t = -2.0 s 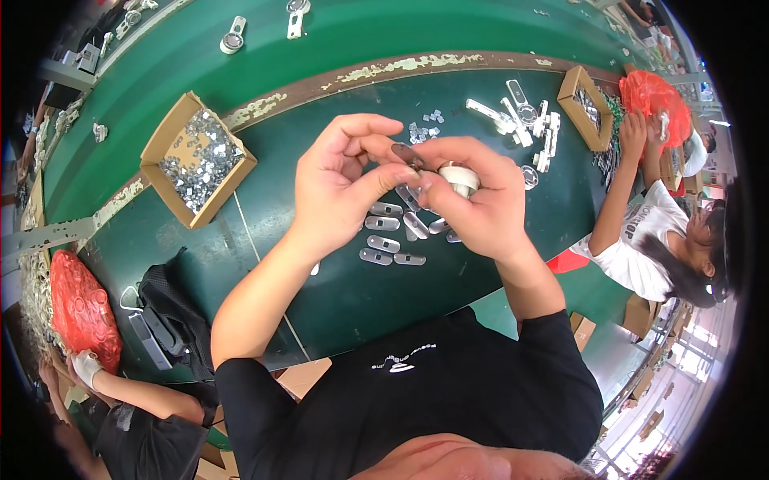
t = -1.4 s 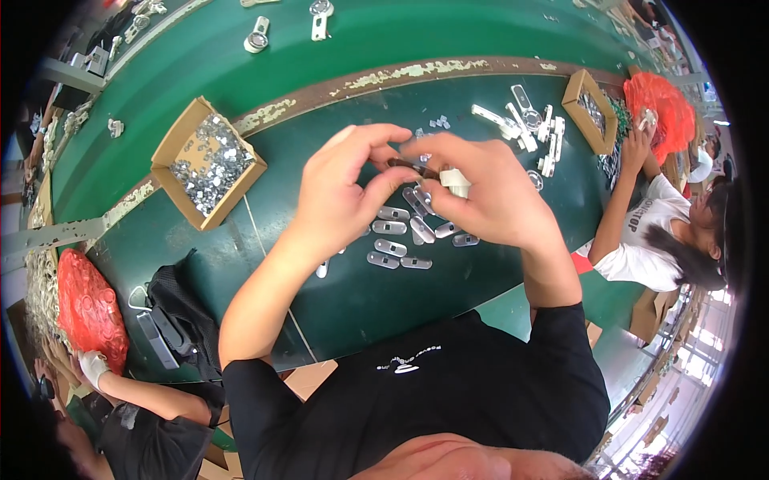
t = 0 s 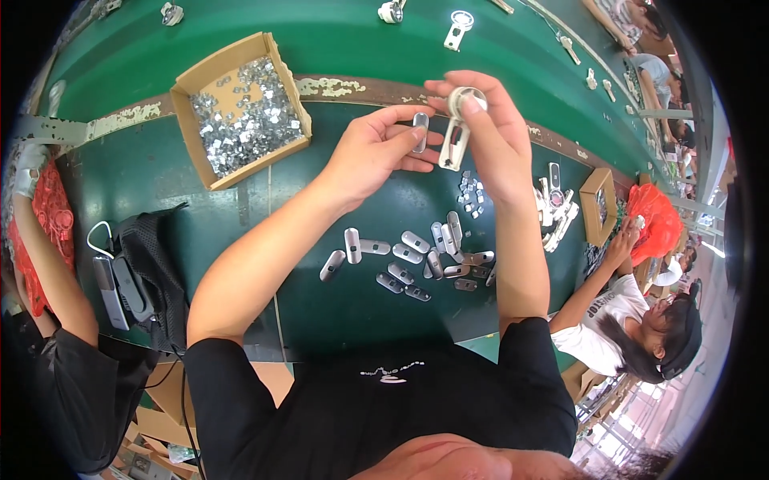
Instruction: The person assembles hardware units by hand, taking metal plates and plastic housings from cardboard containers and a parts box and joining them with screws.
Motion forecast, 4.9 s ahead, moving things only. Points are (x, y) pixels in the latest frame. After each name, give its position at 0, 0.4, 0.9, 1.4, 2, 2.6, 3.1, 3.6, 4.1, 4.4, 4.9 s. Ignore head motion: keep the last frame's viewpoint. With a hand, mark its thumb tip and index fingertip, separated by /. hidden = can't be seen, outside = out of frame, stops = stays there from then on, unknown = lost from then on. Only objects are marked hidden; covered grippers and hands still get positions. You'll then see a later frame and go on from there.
white plastic housing with round head: (458, 127) (431, 119) (423, 122) (432, 120) (461, 141) (471, 117) hidden hidden hidden hidden hidden
white plastic housing with round head: (458, 30) (458, 30) (458, 30) (458, 30) (458, 30) (458, 30) (458, 30) (545, 78) (493, 149) (465, 271) (474, 216)
left hand: (425, 127)/(435, 115) (409, 108)/(436, 124) (408, 107)/(436, 123) (439, 149)/(441, 136) (445, 152)/(439, 141) (438, 125)/(425, 90) (435, 129)/(427, 99) (438, 138)/(432, 109) (434, 139)/(427, 96) (443, 158)/(447, 131) (453, 149)/(458, 134)
right hand: (468, 96)/(453, 76) (433, 89)/(422, 76) (423, 93)/(411, 82) (425, 121)/(416, 94) (452, 148)/(452, 117) (487, 89)/(477, 109) (497, 35)/(474, 44) (496, 49)/(516, 46) (501, 98)/(498, 108) (491, 123)/(479, 134) (507, 138)/(487, 125)

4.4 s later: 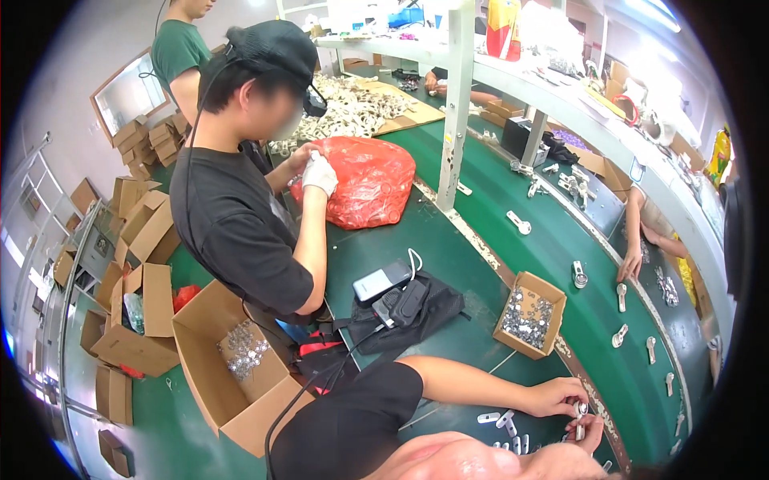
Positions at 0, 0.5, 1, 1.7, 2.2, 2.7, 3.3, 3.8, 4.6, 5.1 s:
white plastic housing with round head: (580, 420) (595, 400) (586, 431) (556, 474) (573, 467) (592, 440) (595, 414) (613, 354) (592, 302) (590, 338)
oval metal plate: hidden hidden hidden (547, 451) (556, 444) (566, 435) (572, 406) (561, 398) (564, 383) (563, 383)
left hand: (570, 414)/(584, 401) (585, 404)/(591, 399) (580, 437)/(593, 422) (545, 445)/(558, 446) (556, 434)/(560, 432) (563, 433)/(572, 428) (574, 406)/(580, 405) (557, 402)/(563, 402) (558, 387)/(567, 383) (558, 385)/(565, 382)
right hand: (599, 417)/(588, 422) (609, 411)/(605, 401) (601, 437)/(614, 424) (543, 468)/(548, 467) (554, 460)/(559, 460) (562, 441)/(568, 442) (587, 429)/(581, 429) (589, 375)/(587, 377) (576, 313)/(578, 308) (588, 321)/(589, 321)

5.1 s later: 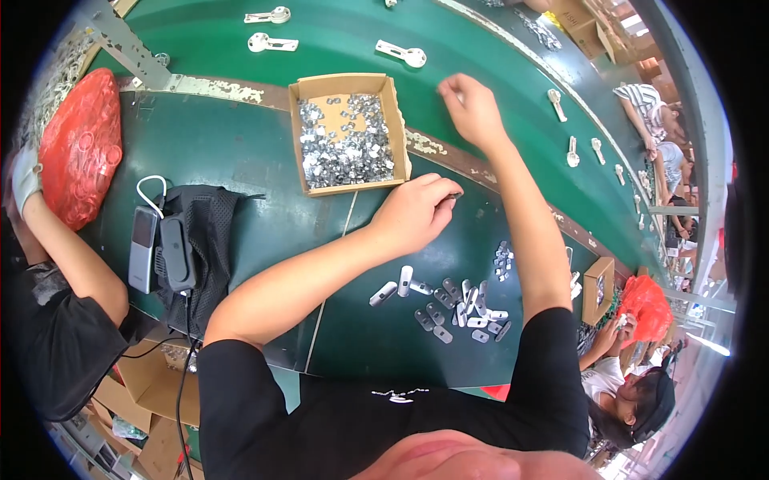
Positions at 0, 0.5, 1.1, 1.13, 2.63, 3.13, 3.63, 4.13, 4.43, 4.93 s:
white plastic housing with round head: (465, 157) (491, 230) (496, 224) (495, 224) (501, 222) (477, 203) (474, 205) (489, 218) (487, 205) (477, 207)
oval metal plate: (455, 196) (453, 192) (461, 186) (460, 186) (464, 212) (472, 210) (469, 214) hidden hidden hidden
left hand: (451, 201)/(458, 193) (451, 197)/(457, 188) (452, 187)/(460, 177) (452, 187)/(461, 177) (473, 203)/(473, 210) (461, 191)/(475, 210) (464, 194)/(478, 212) (489, 229)/(488, 224) (476, 225)/(470, 209) (468, 223)/(466, 209)
right hand: (445, 92)/(447, 91) (478, 222)/(480, 216) (475, 218)/(479, 212) (475, 218)/(479, 213) (528, 171)/(519, 164) (492, 148)/(475, 137) (486, 152)/(470, 143) (498, 168)/(489, 161) (490, 170)/(484, 179) (494, 173)/(487, 182)

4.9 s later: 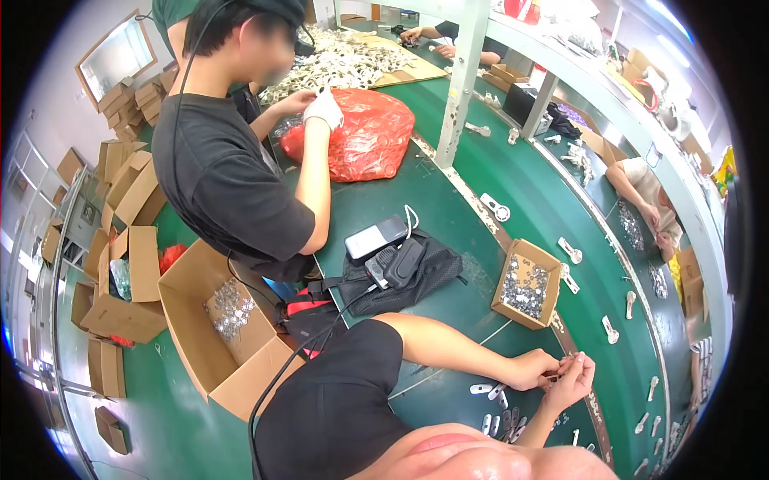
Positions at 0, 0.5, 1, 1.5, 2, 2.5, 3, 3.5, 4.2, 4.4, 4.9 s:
white plastic housing with round head: (558, 376) (552, 379) (554, 381) (546, 378) (548, 381) (592, 393) (620, 344) hidden hidden hidden hidden
left hand: (544, 387)/(549, 376) (542, 391)/(550, 379) (539, 388)/(551, 378) (533, 387)/(540, 377) (535, 388)/(543, 378) (542, 387)/(560, 364) (540, 389)/(552, 378) (541, 385)/(550, 379) (527, 379)/(535, 376) (510, 377)/(524, 374) (492, 397)/(502, 393)
right hand: (581, 354)/(574, 359) (580, 362)/(573, 366) (581, 365)/(576, 366) (576, 361)/(570, 362) (574, 365)/(569, 367) (624, 367)/(622, 373) (618, 348)/(622, 347) (578, 330)/(592, 334) (550, 413)/(552, 409) stops

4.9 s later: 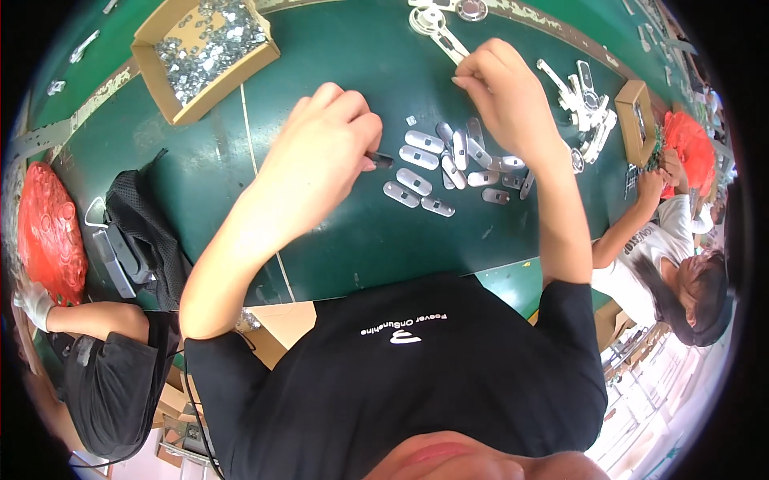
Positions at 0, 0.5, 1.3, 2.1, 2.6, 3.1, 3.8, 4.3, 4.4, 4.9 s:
white plastic housing with round head: (451, 6) (451, 6) (451, 6) (384, 17) (373, 27) (371, 24) (391, 27) (389, 27) (393, 46) (404, 70)
oval metal plate: (377, 158) (440, 80) (386, 35) (381, 46) (380, 42) (378, 41) hidden hidden hidden hidden
left hand: (363, 161)/(364, 147) (429, 96)/(436, 75) (393, 44)/(392, 41) (352, 9)/(404, 36) (346, 8)/(402, 28) (399, 50)/(401, 41) (404, 56)/(403, 37) (410, 64)/(407, 45) (397, 68)/(395, 50) (381, 62)/(385, 42)
right hand: (464, 81)/(469, 75) (449, 90)/(452, 89) outside/(498, 9) (409, 2)/outside (391, 7)/outside (390, 16)/outside (408, 32)/outside (403, 40)/outside (394, 57)/(391, 14) (411, 81)/(411, 55)

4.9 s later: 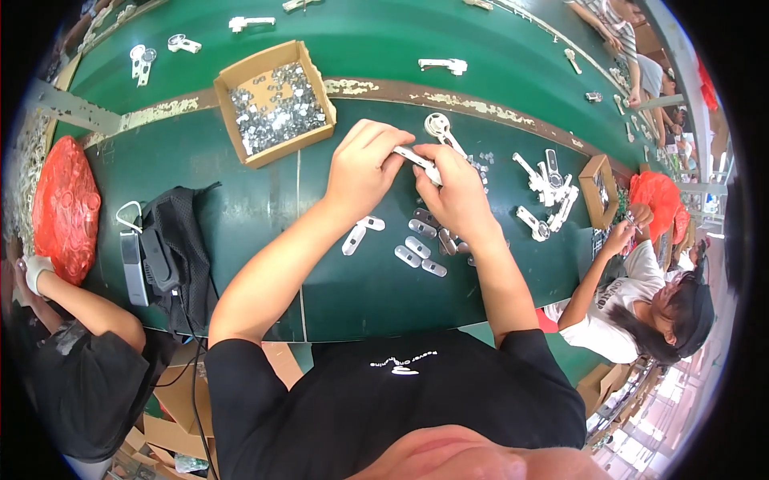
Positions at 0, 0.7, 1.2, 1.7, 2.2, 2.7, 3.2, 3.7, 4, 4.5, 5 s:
white plastic housing with round head: (418, 163) (502, 72) (520, 68) hidden hidden hidden hidden hidden hidden hidden hidden
white plastic housing with round head: (445, 133) (445, 133) (445, 133) (444, 148) (405, 130) stops
white plastic housing with round head: (442, 65) (442, 65) (479, 71) (514, 198) (470, 214) (432, 247) hidden hidden hidden (463, 179) (481, 194)
oval metal plate: (371, 223) (371, 223) (371, 223) (371, 223) (371, 223) (361, 223) (365, 215) (372, 196) (379, 190) (391, 182) (366, 136)
left hand: (400, 156)/(406, 141) (401, 155)/(400, 150) (403, 154)/(403, 148) (443, 135)/(440, 125) (365, 218)/(375, 197) (352, 231)/(361, 216) (360, 225)/(361, 212) (365, 199)/(362, 197) (388, 196)/(379, 186) (378, 189)/(378, 182) (363, 146)/(364, 131)
right hand: (420, 172)/(422, 152) (489, 81)/(511, 63) (480, 85)/(487, 76) (535, 203)/(521, 186) (466, 203)/(467, 186) (420, 210)/(420, 197) (419, 202)/(421, 197) (421, 191)/(422, 190) (434, 190)/(435, 183) (444, 187)/(445, 183) (458, 184)/(456, 170)

